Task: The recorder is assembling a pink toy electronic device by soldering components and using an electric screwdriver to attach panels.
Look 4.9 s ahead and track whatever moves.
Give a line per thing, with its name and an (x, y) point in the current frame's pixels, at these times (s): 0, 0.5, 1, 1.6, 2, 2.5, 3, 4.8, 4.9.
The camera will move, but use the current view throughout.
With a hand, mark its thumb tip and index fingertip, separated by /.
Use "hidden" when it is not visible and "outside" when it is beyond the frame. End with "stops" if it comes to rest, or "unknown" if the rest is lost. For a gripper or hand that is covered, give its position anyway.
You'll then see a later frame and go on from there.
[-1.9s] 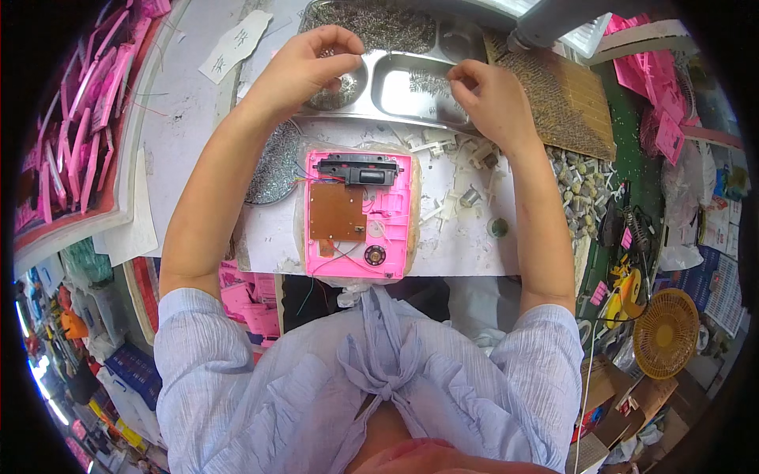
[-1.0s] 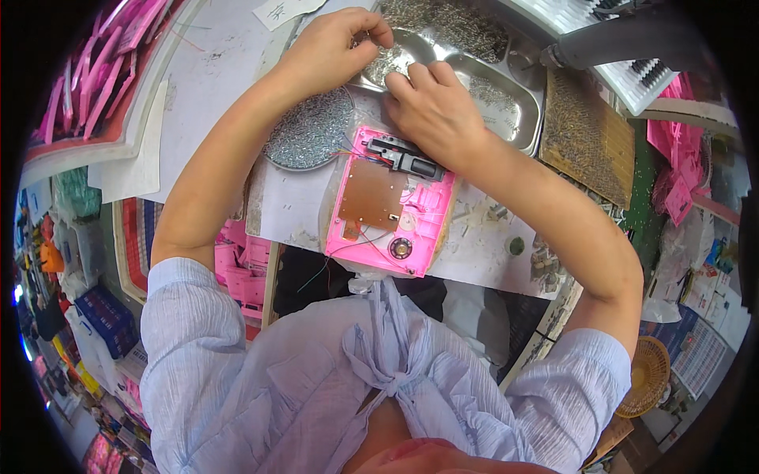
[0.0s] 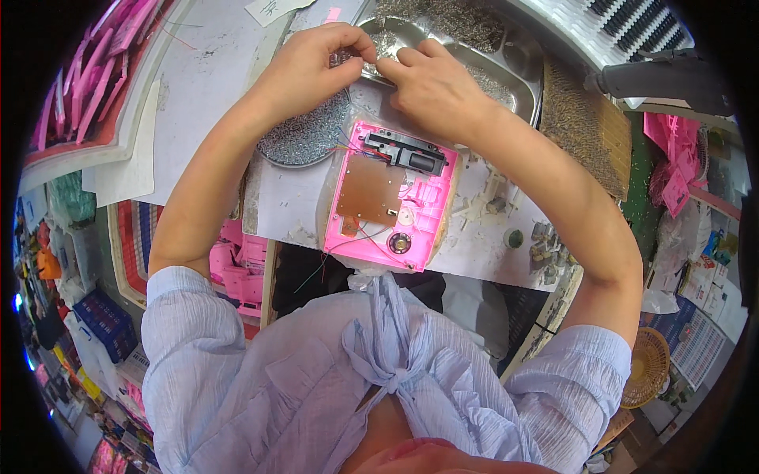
tangled bunch of small metal springs: (343, 57) (395, 58) (456, 54) (469, 79) (468, 79) (471, 84) (467, 69) (447, 88) (447, 91)
left hand: (354, 63)/(366, 55) (398, 66)/(409, 46) (467, 54)/(464, 35) (470, 66)/(474, 71) (471, 64)/(479, 70) (464, 66)/(476, 77) (490, 87)/(483, 86) (478, 68)/(466, 91) (474, 73)/(463, 93)
right hand: (406, 108)/(406, 101) (447, 81)/(448, 80) (471, 75)/(454, 82) (498, 74)/(492, 84) (493, 65)/(480, 79) (493, 94)/(504, 79) (506, 71)/(487, 113) (507, 68)/(484, 83) (498, 62)/(480, 80)

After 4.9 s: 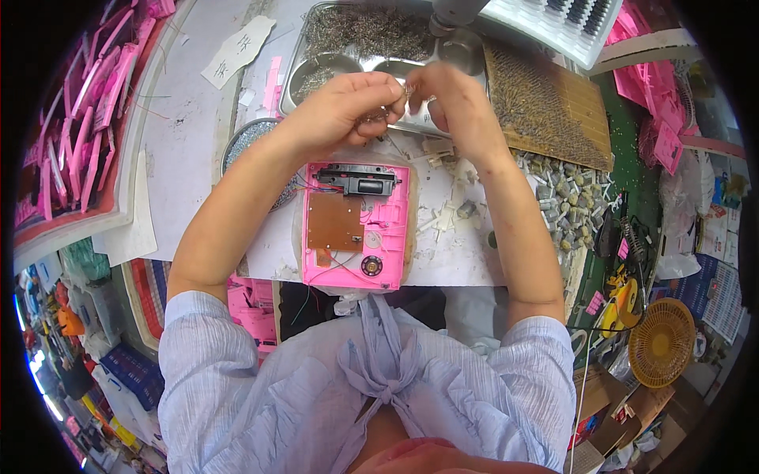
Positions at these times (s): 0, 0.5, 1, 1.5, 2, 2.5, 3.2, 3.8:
tangled bunch of small metal springs: (378, 113) (356, 103) (366, 110) (379, 102) (354, 120) (365, 102) (381, 76) (370, 119)
left hand: (399, 86)/(395, 110) (380, 80)/(372, 101) (390, 96)/(382, 115) (399, 105)/(388, 101) (376, 96)/(385, 123) (381, 83)/(405, 90) (374, 75)/(382, 80) (381, 100)/(385, 113)
right hand: (420, 68)/(412, 90) (409, 94)/(407, 88) (410, 99)/(414, 94) (399, 83)/(400, 105) (398, 103)/(407, 99) (412, 88)/(403, 104) (386, 92)/(385, 105) (400, 107)/(400, 105)

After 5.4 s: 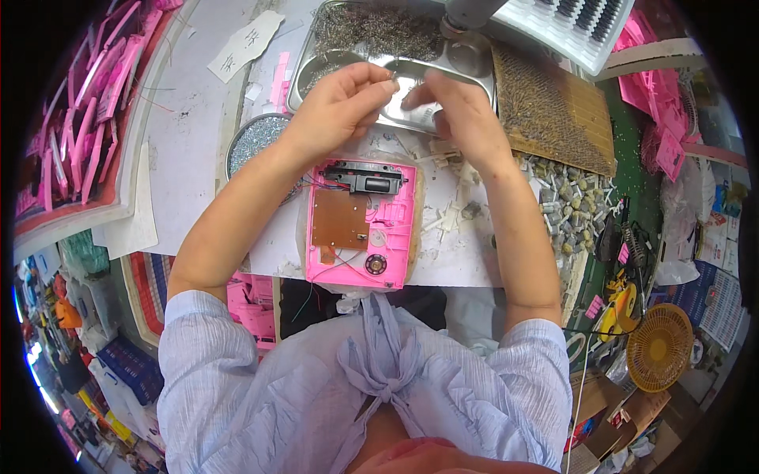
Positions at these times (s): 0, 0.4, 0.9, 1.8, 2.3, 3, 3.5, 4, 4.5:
tangled bunch of small metal springs: hidden (368, 109) (363, 115) (369, 99) (372, 90) (380, 103) (387, 116) (376, 116) hidden
left hand: (392, 87)/(394, 89) (383, 87)/(383, 99) (384, 93)/(383, 105) (396, 110)/(395, 113) (400, 91)/(394, 83) (415, 85)/(412, 90) (418, 89)/(411, 117) (406, 88)/(395, 114) (417, 88)/(400, 113)
right hand: (413, 88)/(415, 111) (400, 104)/(399, 92) (410, 106)/(404, 87) (415, 90)/(425, 88) (425, 102)/(438, 96) (434, 66)/(433, 105) (433, 71)/(430, 113) (435, 100)/(439, 98) (432, 78)/(429, 110)

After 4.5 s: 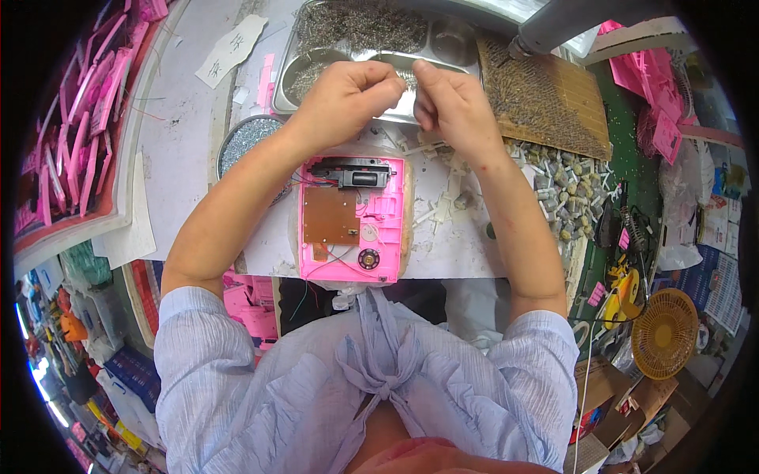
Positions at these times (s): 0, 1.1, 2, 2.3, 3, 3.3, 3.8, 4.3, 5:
tangled bunch of small metal springs: hidden (379, 105) (391, 106) (397, 89) (384, 107) (377, 76) (378, 84) (395, 89) (396, 100)
left hand: (400, 80)/(385, 107) (382, 106)/(402, 70) (377, 97)/(393, 109) (391, 93)/(401, 100) (385, 99)/(384, 112) (390, 81)/(392, 87) (383, 92)/(380, 98) (395, 101)/(387, 116) (388, 89)/(384, 128)
right hand: (416, 70)/(415, 102) (404, 96)/(405, 92) (400, 109)/(413, 105) (409, 92)/(410, 99) (399, 122)/(391, 112) (407, 71)/(409, 101) (402, 86)/(417, 89) (393, 84)/(399, 118) (413, 80)/(421, 127)

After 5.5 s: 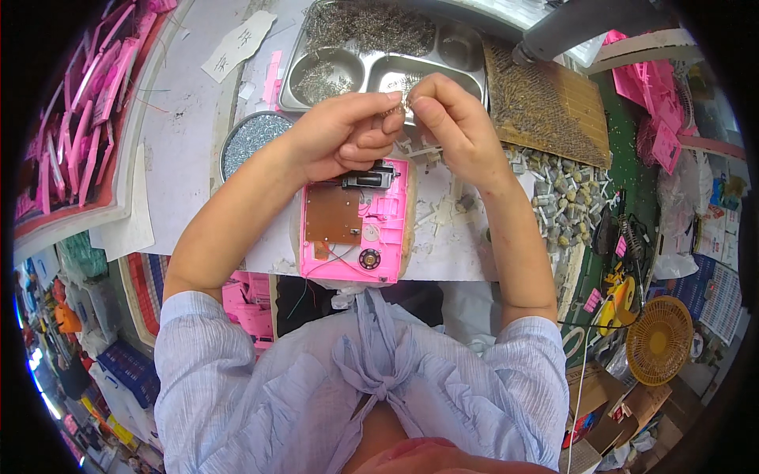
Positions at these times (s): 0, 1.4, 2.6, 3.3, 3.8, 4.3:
tangled bunch of small metal springs: (400, 108) (416, 69) hidden hidden hidden hidden
white plastic lever: hidden hidden hidden (381, 261) (456, 269) (454, 259)
left hand: (393, 91)/(382, 129) (412, 62)/(383, 86) (373, 246)/(384, 234) (362, 262)/(370, 255) (390, 221)/(389, 209) (376, 241)/(384, 231)
right hand: (412, 104)/(413, 117) (424, 75)/(434, 71) (465, 176)/(420, 188) (385, 272)/(379, 242) (458, 281)/(445, 256) (456, 271)/(446, 246)

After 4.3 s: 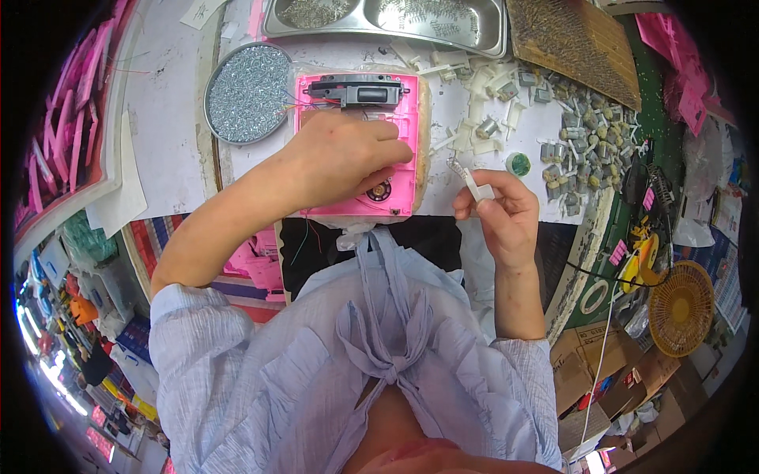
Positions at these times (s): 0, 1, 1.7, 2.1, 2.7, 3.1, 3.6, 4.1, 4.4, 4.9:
white plastic lever: (478, 190) (386, 160) (394, 160) stops
small grey motor with white stem: hidden hidden hidden (522, 124) (536, 196) (526, 204) (515, 207) (523, 204) (528, 200) (546, 191)
left hand: (385, 172)/(394, 159) (357, 142)/(357, 136) (336, 145)/(340, 103) (489, 140)/(481, 124) (553, 130)/(549, 120) (561, 59)/(564, 58) (561, 70)/(557, 62) (560, 63)/(552, 58) (555, 61)/(546, 56) (571, 65)/(565, 58)
right hand: (480, 206)/(467, 176) (415, 178)/(407, 159) (567, 148)/(564, 134) (523, 139)/(541, 113) (547, 205)/(543, 187) (539, 212)/(532, 192) (530, 216)/(528, 211) (538, 213)/(538, 210) (543, 211)/(543, 207) (560, 202)/(559, 190)

